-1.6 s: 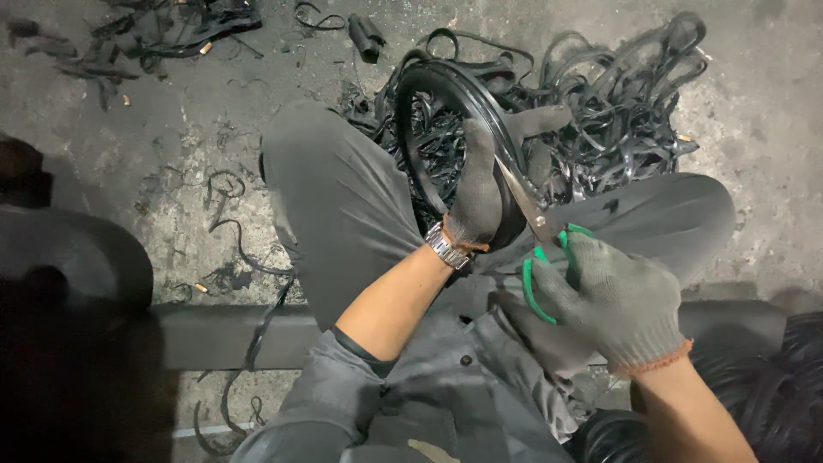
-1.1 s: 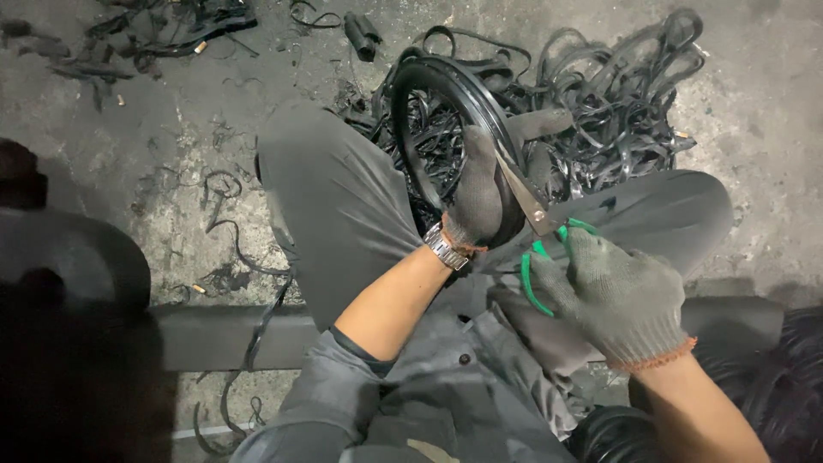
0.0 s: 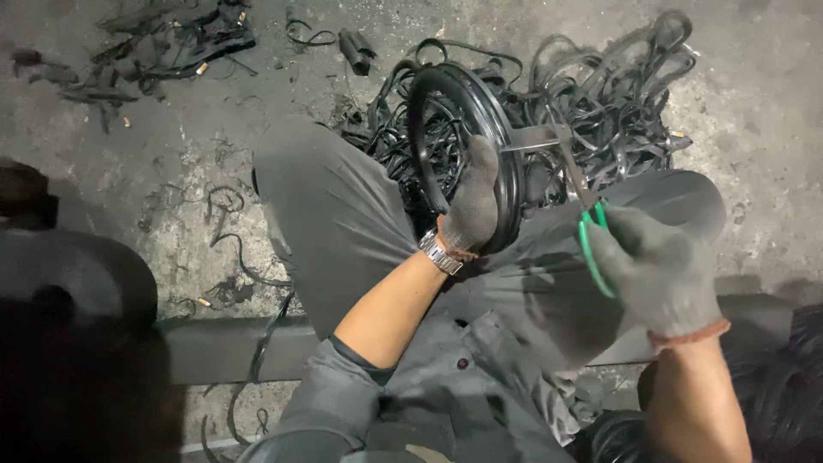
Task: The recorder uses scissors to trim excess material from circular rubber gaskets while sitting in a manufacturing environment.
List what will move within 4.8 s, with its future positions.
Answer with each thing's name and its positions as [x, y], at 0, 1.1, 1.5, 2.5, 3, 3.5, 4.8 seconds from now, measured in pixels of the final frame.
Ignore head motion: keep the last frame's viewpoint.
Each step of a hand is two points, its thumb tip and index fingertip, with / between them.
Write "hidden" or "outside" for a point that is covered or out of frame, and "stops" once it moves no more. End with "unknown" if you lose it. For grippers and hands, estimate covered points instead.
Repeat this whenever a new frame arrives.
black rubber ring gasket: [489, 122] [525, 154] [516, 139] [457, 144] [455, 147] [456, 144] [449, 142]
green-handled scissors: [586, 206] [674, 177] [547, 188] [522, 271] [517, 260] [522, 259] [517, 245]
left hand: [475, 143]/[530, 151] [509, 142]/[545, 150] [495, 143]/[552, 134] [409, 178]/[471, 167] [381, 191]/[439, 178] [375, 190]/[431, 177] [391, 108]/[489, 83]
right hand: [590, 225]/[603, 207] [671, 187]/[679, 178] [514, 230]/[531, 197] [512, 304]/[543, 278] [506, 290]/[534, 270] [509, 293]/[534, 270] [510, 283]/[541, 265]

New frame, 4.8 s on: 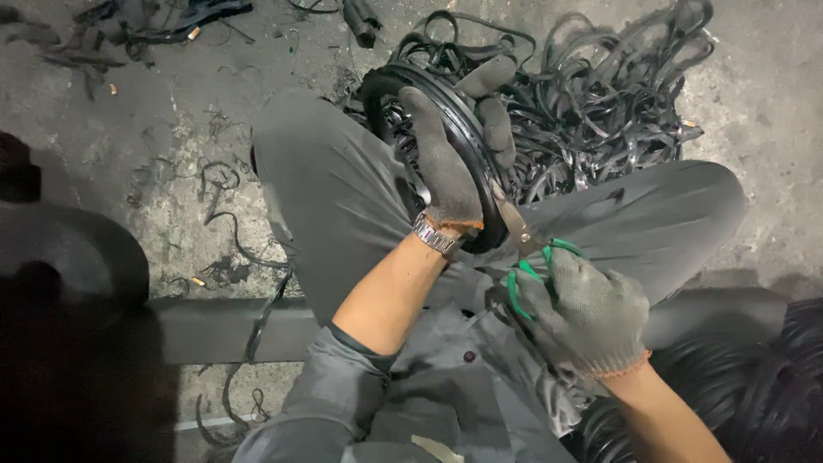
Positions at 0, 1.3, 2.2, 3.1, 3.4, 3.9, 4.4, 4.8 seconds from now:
black rubber ring gasket: [463, 131] [482, 126] [486, 111] [500, 110] [515, 123] [490, 121] [462, 137] [446, 118]
green-handled scissors: [526, 240] [542, 238] [548, 227] [571, 201] [628, 167] [542, 186] [520, 207] [510, 248]
left hand: [402, 92]/[509, 68] [442, 98]/[541, 103] [474, 118]/[547, 120] [489, 153]/[580, 162] [504, 168]/[555, 185] [490, 149]/[552, 131] [384, 76]/[470, 60] [378, 78]/[493, 52]
right hand: [517, 280]/[549, 262] [538, 278]/[564, 255] [544, 284]/[559, 252] [579, 259]/[602, 236] [639, 216]/[645, 185] [511, 214]/[538, 189] [492, 238]/[510, 216] [502, 279]/[529, 253]

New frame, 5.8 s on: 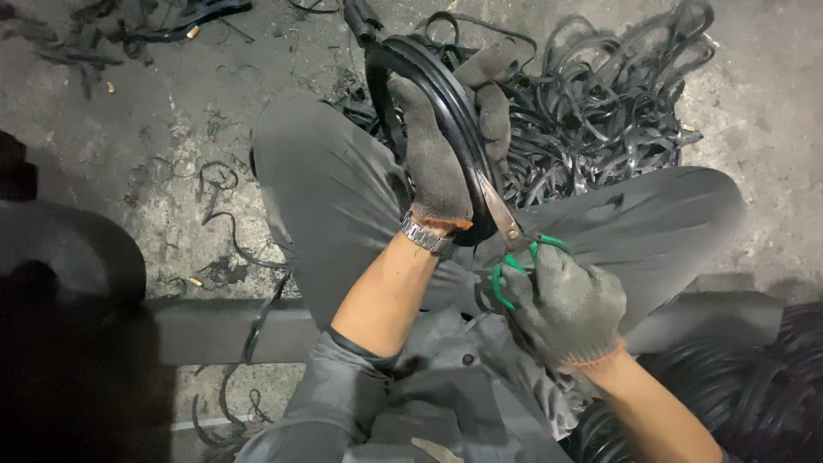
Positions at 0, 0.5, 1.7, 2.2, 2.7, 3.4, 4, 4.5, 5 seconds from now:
black rubber ring gasket: [455, 122] [464, 125] [479, 126] [494, 114] [521, 118] [540, 144] [513, 132] [464, 144] [456, 122]
green-handled scissors: [516, 238] [519, 240] [521, 222] [541, 209] [598, 187] [785, 106] [562, 182] [533, 217] [515, 261]
left hand: [395, 81]/[505, 63] [406, 92]/[490, 77] [431, 103]/[533, 102] [457, 113]/[554, 124] [523, 141]/[573, 154] [516, 142]/[555, 172] [511, 129]/[536, 138] [400, 83]/[482, 58] [405, 84]/[486, 63]
right hand: [505, 281]/[525, 256] [508, 277]/[533, 262] [521, 289]/[514, 251] [535, 265]/[565, 227] [619, 235]/[609, 205] [747, 127]/[755, 131] [517, 212]/[535, 185] [505, 240]/[517, 218] [505, 287]/[532, 273]

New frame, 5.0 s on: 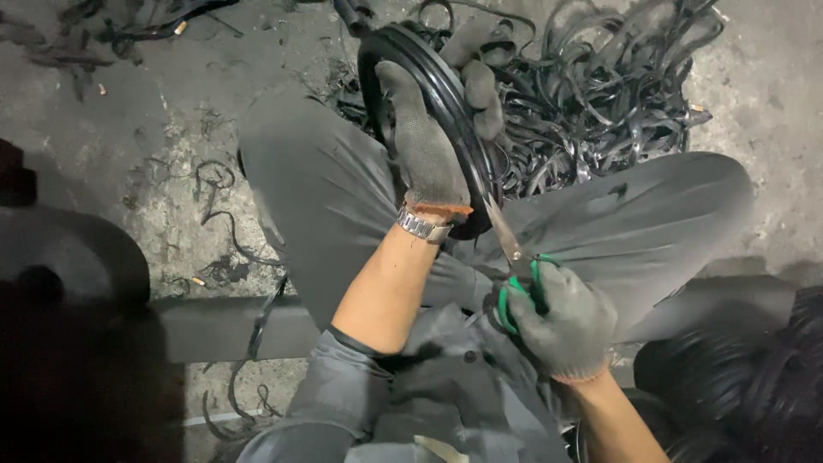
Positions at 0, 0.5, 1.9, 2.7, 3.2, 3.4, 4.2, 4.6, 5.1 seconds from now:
black rubber ring gasket: [455, 122] [458, 127] [462, 130] [468, 128] [481, 118] [486, 113] [503, 123] [513, 127] [477, 144]
green-handled scissors: [518, 261] [516, 246] [517, 235] [515, 218] [527, 198] [534, 186] [666, 169] [537, 181] [546, 235]
left hand: [402, 85]/[485, 60] [392, 72]/[481, 46] [395, 86]/[497, 56] [417, 88]/[502, 77] [439, 96]/[525, 89] [449, 101]/[533, 99] [468, 106]/[531, 113] [486, 115]/[555, 118] [420, 79]/[517, 59]
right hand: [509, 288]/[537, 273] [504, 276]/[532, 273] [508, 274]/[535, 261] [516, 269]/[513, 248] [522, 237]/[556, 218] [538, 232]/[575, 229] [661, 195]/[650, 200] [513, 214]/[529, 189] [538, 259]/[550, 236]

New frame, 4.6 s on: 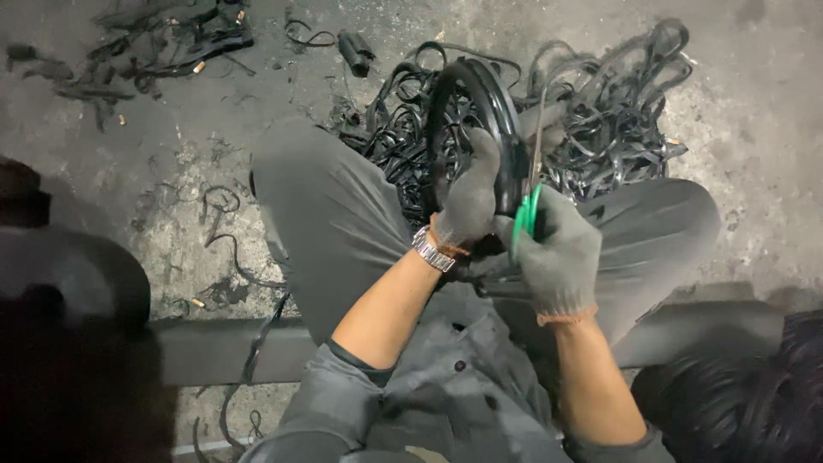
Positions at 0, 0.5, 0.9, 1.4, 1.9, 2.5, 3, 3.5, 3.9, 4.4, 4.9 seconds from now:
black rubber ring gasket: [507, 139] [473, 155] [466, 146] [458, 141] [460, 142] [469, 141] [477, 134] [493, 146] [495, 151] [465, 152] [452, 136]
green-handled scissors: [531, 190] [540, 242] [522, 263] [517, 253] [516, 248] [518, 235] [522, 219] [579, 190] [611, 188] [510, 227] [515, 275]
left hand: [482, 128]/[547, 131] [419, 94]/[509, 76] [406, 93]/[502, 72] [417, 102]/[503, 86] [416, 94]/[504, 82] [429, 98]/[501, 86] [438, 102]/[516, 103] [456, 118]/[515, 116] [454, 111]/[539, 112] [403, 101]/[499, 93] [382, 98]/[478, 79]
right hand: [508, 222]/[523, 197] [534, 265]/[545, 243] [513, 287]/[533, 276] [506, 283]/[529, 278] [507, 283]/[534, 274] [513, 291]/[518, 259] [516, 257]/[549, 231] [596, 205]/[594, 206] [591, 210]/[600, 185] [495, 252]/[516, 237] [509, 303]/[527, 282]

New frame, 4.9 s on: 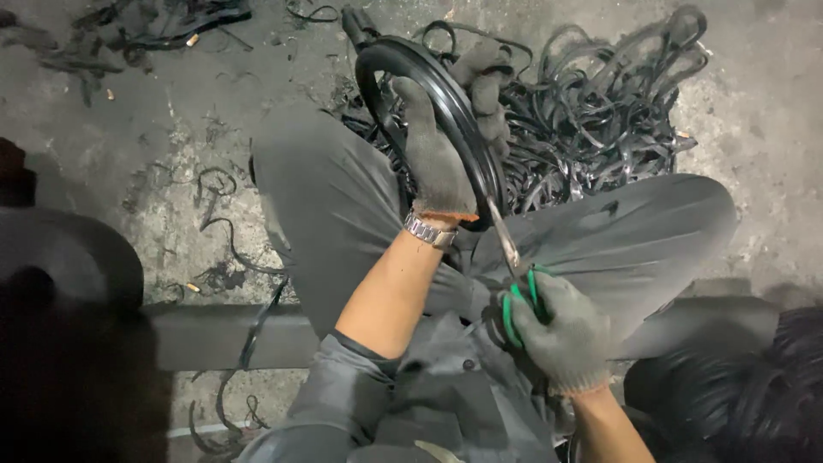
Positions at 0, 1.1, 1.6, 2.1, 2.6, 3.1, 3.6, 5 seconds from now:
black rubber ring gasket: [460, 126] [462, 137] [462, 135] [467, 132] [473, 132] [480, 122] [493, 127] [491, 116]
green-handled scissors: [518, 270] [519, 249] [519, 242] [518, 236] [521, 223] [525, 208] [564, 150] [544, 238]
left hand: [389, 84]/[490, 66] [396, 85]/[485, 56] [400, 85]/[492, 59] [412, 88]/[499, 67] [431, 89]/[501, 82] [448, 94]/[512, 88] [459, 105]/[518, 102] [476, 95]/[484, 84]
right hand: [512, 298]/[530, 277] [507, 276]/[534, 270] [509, 273]/[539, 262] [509, 298]/[511, 264] [512, 261]/[544, 234] [519, 245]/[553, 221] [553, 187]/[563, 175] [540, 262]/[551, 247]

